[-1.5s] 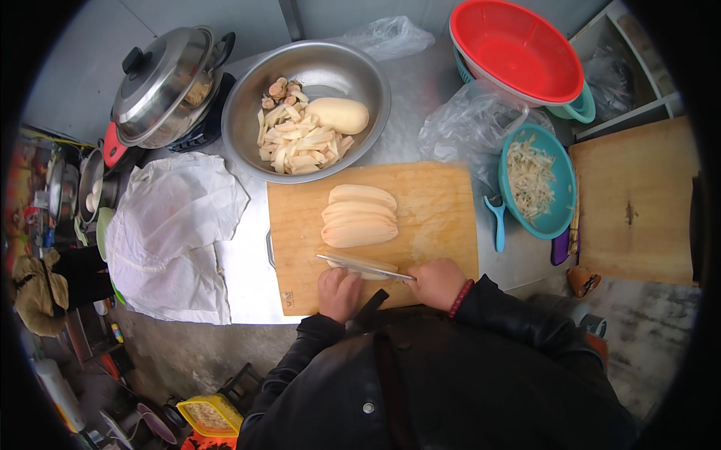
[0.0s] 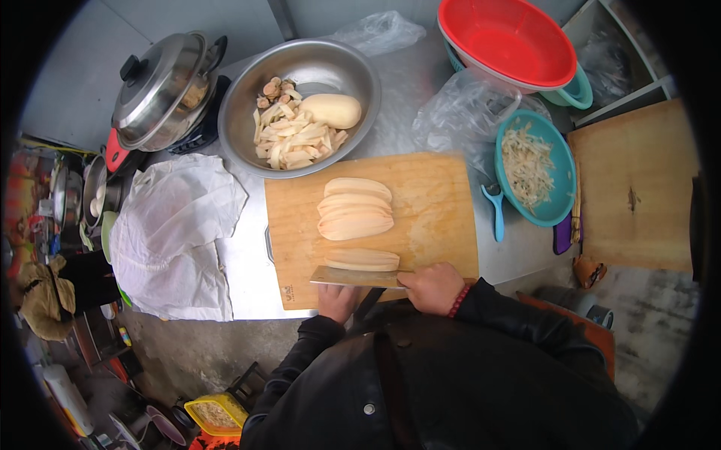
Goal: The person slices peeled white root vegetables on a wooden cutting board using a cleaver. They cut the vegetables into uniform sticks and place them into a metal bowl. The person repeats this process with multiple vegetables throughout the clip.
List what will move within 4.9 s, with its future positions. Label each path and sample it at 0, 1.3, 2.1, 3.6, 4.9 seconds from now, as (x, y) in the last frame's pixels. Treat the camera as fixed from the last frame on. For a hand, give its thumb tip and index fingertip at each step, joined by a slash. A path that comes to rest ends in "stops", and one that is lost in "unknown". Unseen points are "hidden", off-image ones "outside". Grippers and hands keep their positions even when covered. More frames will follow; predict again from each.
steel cleaver with wooden handle: (360, 278) (356, 244) (394, 233) (403, 237) (414, 234)
peeled lotus root piece: (363, 261) (361, 266) (362, 261) (365, 258) (374, 211)
thin lotus root strip: hidden hidden hidden (342, 249) (331, 207)
left hand: (355, 286)/(356, 277) (363, 289)/(364, 281) (344, 269)/(344, 259) (340, 264)/(337, 262) (322, 213)/(326, 215)
right hand: (410, 286)/(412, 288) (400, 265)/(403, 267) (429, 266)/(431, 269) (432, 269)/(435, 273) (453, 238)/(453, 237)

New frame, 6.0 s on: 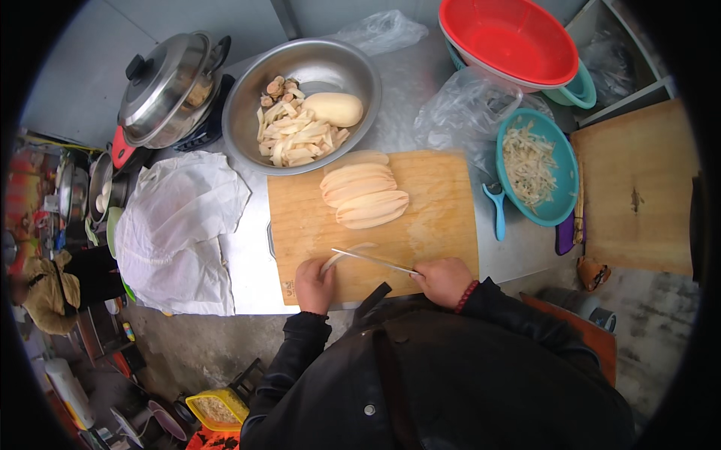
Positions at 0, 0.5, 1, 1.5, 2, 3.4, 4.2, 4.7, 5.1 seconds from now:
steel cleaver with wooden handle: (375, 261) (375, 261) (362, 265) (354, 270) (382, 231) (441, 235) (456, 221) (450, 207) (462, 204)
peeled lotus root piece: (373, 209) (373, 209) (373, 209) (373, 209) (373, 209) (399, 211) (407, 234) stops
stack of lotus root slices: (360, 190) (360, 190) (360, 190) (360, 190) (360, 190) (360, 190) (361, 183) (357, 191) (406, 236)
left hand: (330, 268)/(326, 263) (326, 271)/(322, 266) (328, 274)/(323, 269) (327, 274)/(321, 271) (348, 268)/(343, 248) (365, 227)/(360, 199) (346, 200)/(340, 175) (351, 204)/(344, 195) (400, 240)/(400, 225)
right hand: (413, 277)/(421, 278) (413, 277)/(420, 279) (403, 279)/(412, 283) (401, 281)/(403, 282) (415, 263)/(420, 268) (455, 273)/(459, 280) (465, 265)/(468, 258) (455, 252)/(457, 237) (414, 248)/(406, 230)

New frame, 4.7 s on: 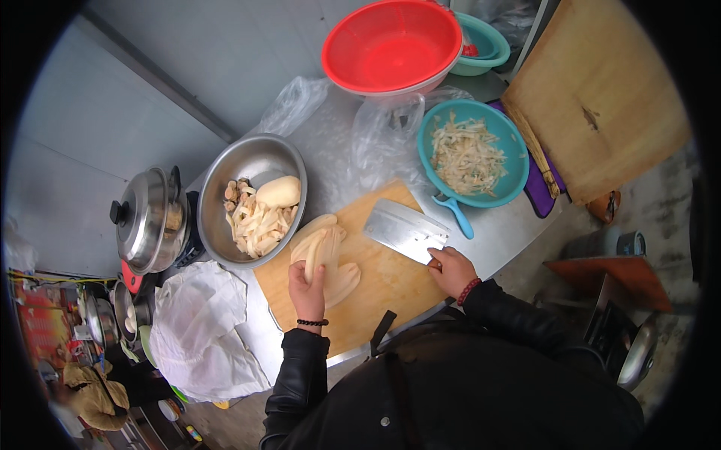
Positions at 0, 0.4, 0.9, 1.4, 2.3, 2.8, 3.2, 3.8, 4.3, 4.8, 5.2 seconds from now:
peeled lotus root piece: (341, 283) (341, 283) (341, 283) (341, 283) (341, 283) (329, 290) (333, 300) (333, 303) (334, 307) (307, 314) (319, 315)
stack of lotus root slices: (322, 254) (372, 276) (379, 288) (379, 293) (387, 273) (373, 238) (360, 245) (370, 249) stops
left hand: (321, 267)/(313, 262) (366, 282)/(364, 269) (350, 278)/(351, 268) (352, 284)/(352, 279) (314, 299)/(313, 298) (337, 297)/(325, 281) (341, 308)/(338, 294) (341, 311)/(335, 298) (347, 316)/(334, 303) (332, 318)/(327, 318) (340, 313)/(342, 314)
right hand: (433, 268)/(430, 254) (381, 285)/(373, 271) (385, 295)/(381, 279) (385, 304)/(384, 288) (400, 283)/(400, 271) (391, 245)/(386, 234) (384, 244)/(373, 239) (363, 291)/(361, 288) (372, 300)/(360, 288) (422, 265)/(423, 238) (435, 266)/(436, 232)

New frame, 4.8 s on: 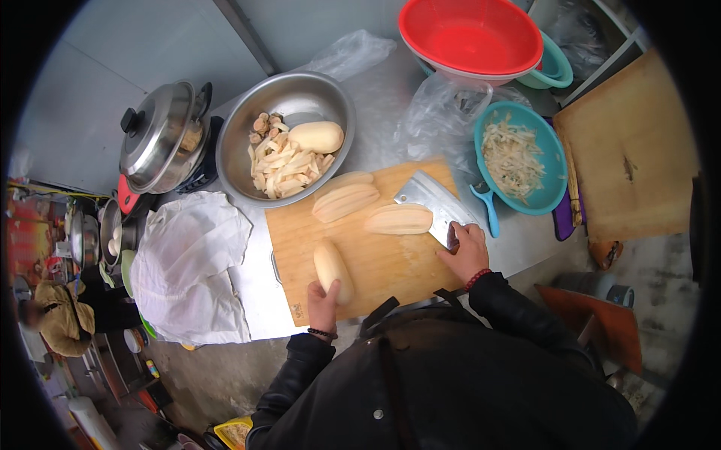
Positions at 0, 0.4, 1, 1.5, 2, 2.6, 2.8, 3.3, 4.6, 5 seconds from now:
steel cleaver with wooden handle: (436, 208) (437, 210) (466, 205) (418, 238) (344, 271) (337, 269) (337, 267) (334, 264) (345, 261) (337, 270)
peeled lotus root piece: (333, 271) (344, 276) (347, 272) stops
left hand: (337, 281)/(331, 280) (347, 278)/(346, 279) (346, 271)/(351, 280) (345, 282)/(351, 292) (341, 289)/(335, 285) (342, 286)/(338, 280) (344, 287)/(339, 282) (348, 289)/(344, 283) (338, 275)/(329, 258) (324, 285)/(317, 274)
right hand: (443, 250)/(451, 223) (453, 254)/(463, 222) (481, 252)/(487, 224) (443, 282)/(437, 259) (395, 290)/(385, 278) (390, 290)/(391, 290) (388, 291)/(391, 290) (394, 292)/(396, 291) (389, 286)/(387, 286) (384, 296)/(382, 295)

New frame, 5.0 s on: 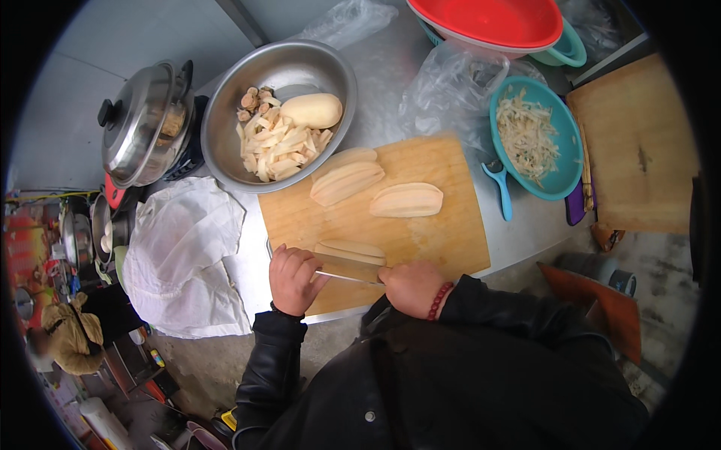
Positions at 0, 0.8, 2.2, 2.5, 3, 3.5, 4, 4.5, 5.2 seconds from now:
steel cleaver with wooden handle: (342, 269) (341, 268) (345, 263) (353, 253) (366, 239) (367, 253) (372, 243) (373, 241) (380, 242)
left hand: (327, 275)/(318, 264) (327, 272)/(317, 262) (316, 281)/(304, 270) (344, 276)/(342, 259) (339, 268)/(336, 250) (334, 260)/(335, 248) (336, 265)/(332, 253) (348, 271)/(353, 256) (341, 274)/(333, 268)
right hand: (391, 285)/(389, 283) (392, 288)/(393, 288) (395, 284)/(395, 281) (403, 271)/(402, 271) (410, 263)/(413, 263) (411, 272)/(415, 271) (412, 268)/(418, 268) (413, 268)/(419, 269) (419, 268)/(424, 268)

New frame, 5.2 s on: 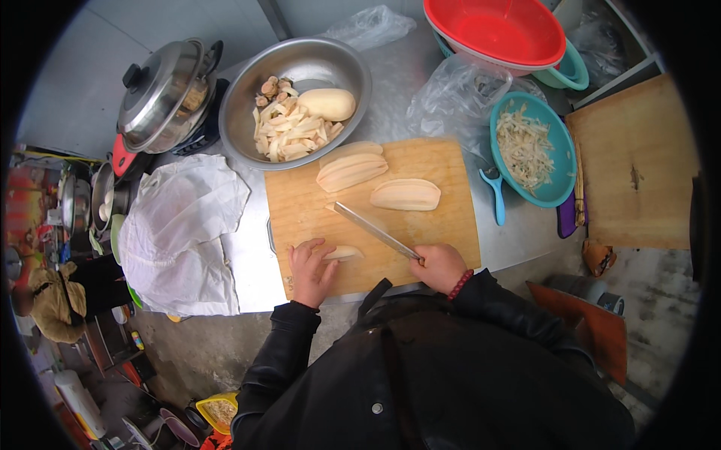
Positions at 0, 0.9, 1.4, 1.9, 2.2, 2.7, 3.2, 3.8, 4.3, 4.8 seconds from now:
steel cleaver with wooden handle: (377, 232) (327, 271) (327, 270) (331, 273) (332, 273) (328, 258) (328, 249) (334, 251) (334, 262) (328, 267)
left hand: (336, 260)/(330, 253) (308, 287)/(288, 277) (307, 280)/(304, 277) (310, 281)/(311, 277) (311, 279)/(312, 276) (312, 269)/(304, 257) (323, 264)/(321, 257) (322, 278)/(315, 269) (313, 280)/(308, 276) (312, 281)/(306, 277)
right hand: (413, 260)/(417, 262) (375, 272)/(377, 271) (376, 274)/(377, 273) (376, 274)/(376, 269) (377, 274)/(377, 269) (373, 256)/(375, 258) (376, 256)/(375, 255) (380, 262)/(385, 263) (381, 270)/(387, 272) (375, 276)/(379, 275)

